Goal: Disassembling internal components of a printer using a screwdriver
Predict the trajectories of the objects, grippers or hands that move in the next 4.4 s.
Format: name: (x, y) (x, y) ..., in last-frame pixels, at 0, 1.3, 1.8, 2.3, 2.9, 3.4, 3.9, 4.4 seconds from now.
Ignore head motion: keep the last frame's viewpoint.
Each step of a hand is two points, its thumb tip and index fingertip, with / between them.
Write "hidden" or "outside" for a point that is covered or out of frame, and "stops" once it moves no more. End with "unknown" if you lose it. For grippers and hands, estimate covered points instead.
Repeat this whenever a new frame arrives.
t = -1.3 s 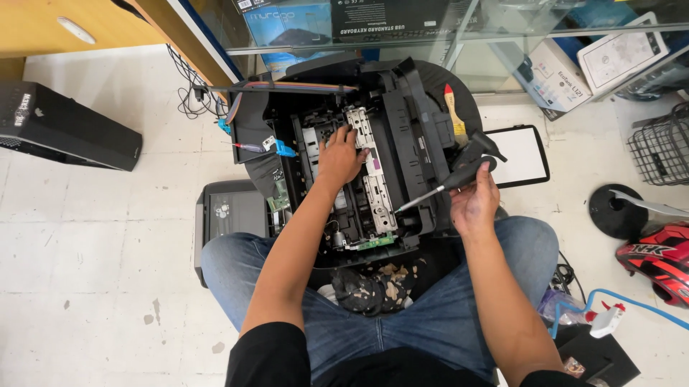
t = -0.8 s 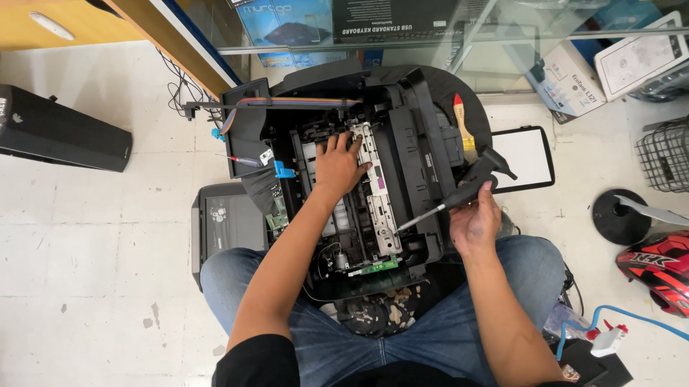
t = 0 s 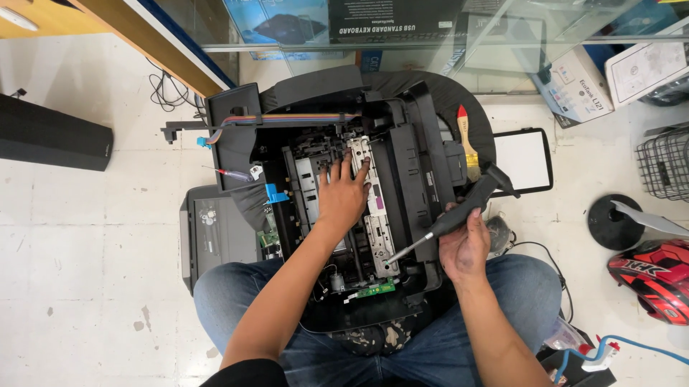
left hand: (368, 184)/(366, 160) (375, 186)/(368, 160) (375, 187)/(367, 160) (374, 183)/(358, 154) (384, 208)/(367, 162) (388, 246)/(379, 180) stops
right hand: (480, 211)/(463, 201) (481, 212)/(465, 202) (480, 212)/(464, 203) (479, 214)/(463, 205) (487, 211)/(468, 206) (493, 207)/(473, 203) stops

